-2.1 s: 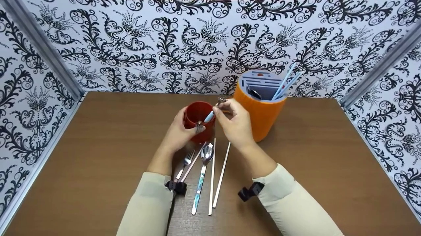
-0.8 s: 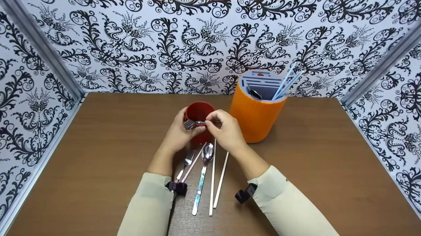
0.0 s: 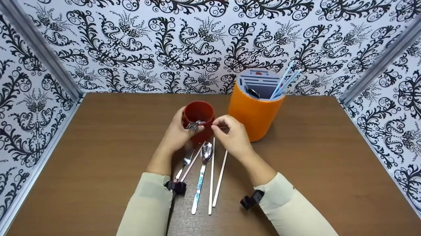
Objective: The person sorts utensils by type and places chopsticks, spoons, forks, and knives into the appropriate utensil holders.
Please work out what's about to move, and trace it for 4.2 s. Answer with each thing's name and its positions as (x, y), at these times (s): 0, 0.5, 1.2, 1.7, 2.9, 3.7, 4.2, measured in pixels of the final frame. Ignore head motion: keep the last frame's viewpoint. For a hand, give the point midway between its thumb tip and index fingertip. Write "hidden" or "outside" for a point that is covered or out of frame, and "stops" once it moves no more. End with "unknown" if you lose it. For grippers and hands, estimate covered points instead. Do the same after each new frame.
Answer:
left hand: (198, 118) (198, 118) (198, 118) (198, 118) (201, 121) (229, 132) (241, 149)
right hand: (214, 128) (223, 134) (230, 144) (238, 141) (283, 124) (273, 117) (270, 117)

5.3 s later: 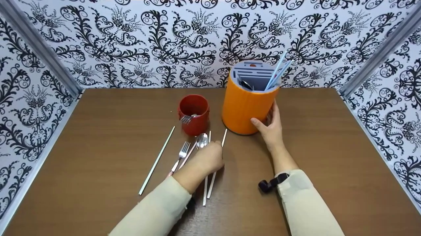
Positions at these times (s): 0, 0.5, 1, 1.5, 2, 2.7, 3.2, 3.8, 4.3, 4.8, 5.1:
white chopstick: (217, 164) (219, 164) (219, 165) (222, 166) (228, 160) (237, 130) (239, 104) (246, 70) (248, 60) (268, 58) (277, 58)
left hand: (221, 156) (221, 158) (222, 163) (226, 162) (231, 156) (239, 131) (242, 108) (252, 79) (254, 67) (267, 70) (272, 70)

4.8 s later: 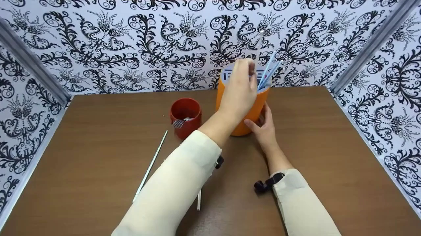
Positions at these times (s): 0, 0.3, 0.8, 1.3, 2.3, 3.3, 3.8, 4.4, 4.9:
white chopstick: (257, 59) (266, 59) (268, 58) (274, 63) stops
left hand: (257, 72) (261, 71) (263, 73) (261, 73) (268, 86) (234, 129) (217, 131) (213, 141) (207, 154)

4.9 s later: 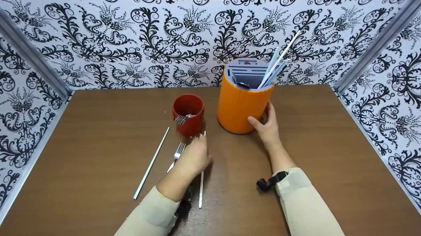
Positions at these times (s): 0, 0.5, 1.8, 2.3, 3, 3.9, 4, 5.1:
white chopstick: (203, 172) (205, 170) (209, 171) (212, 169) (218, 160) (224, 115) (226, 110) (241, 39)
left hand: (209, 151) (208, 166) (211, 168) (215, 165) (222, 155) (227, 115) (229, 111) (246, 50)

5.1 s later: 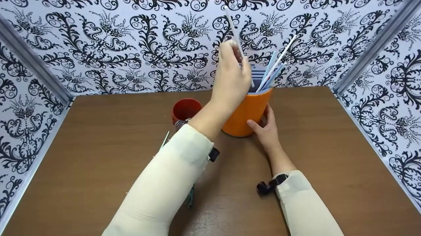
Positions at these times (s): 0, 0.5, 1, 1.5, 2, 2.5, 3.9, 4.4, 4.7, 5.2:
white chopstick: (238, 45) (253, 51) (265, 65) (269, 70) stops
metal spoon with teal patterned handle: (192, 192) (192, 192) (192, 192) (192, 192) (192, 192) (192, 192) (192, 192) (192, 192) (192, 192) (191, 173)
left hand: (243, 55) (254, 64) (259, 68) (257, 70) (255, 75) (246, 79) (216, 131) (207, 139) (205, 148) (198, 160)

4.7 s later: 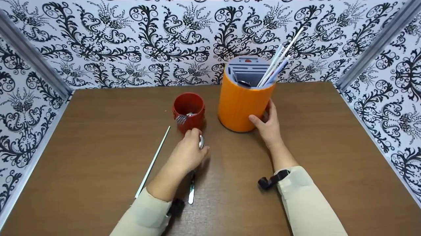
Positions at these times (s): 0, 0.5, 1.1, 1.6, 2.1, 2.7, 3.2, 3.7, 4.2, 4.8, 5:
metal spoon with teal patterned handle: (195, 171) (195, 168) (194, 167) (196, 167) (197, 166) (199, 163) (207, 153) (213, 143) (216, 135) (222, 103) (225, 89)
left hand: (206, 143) (199, 156) (197, 163) (198, 166) (201, 166) (205, 161) (212, 150) (218, 143) (219, 135) (226, 103) (228, 90)

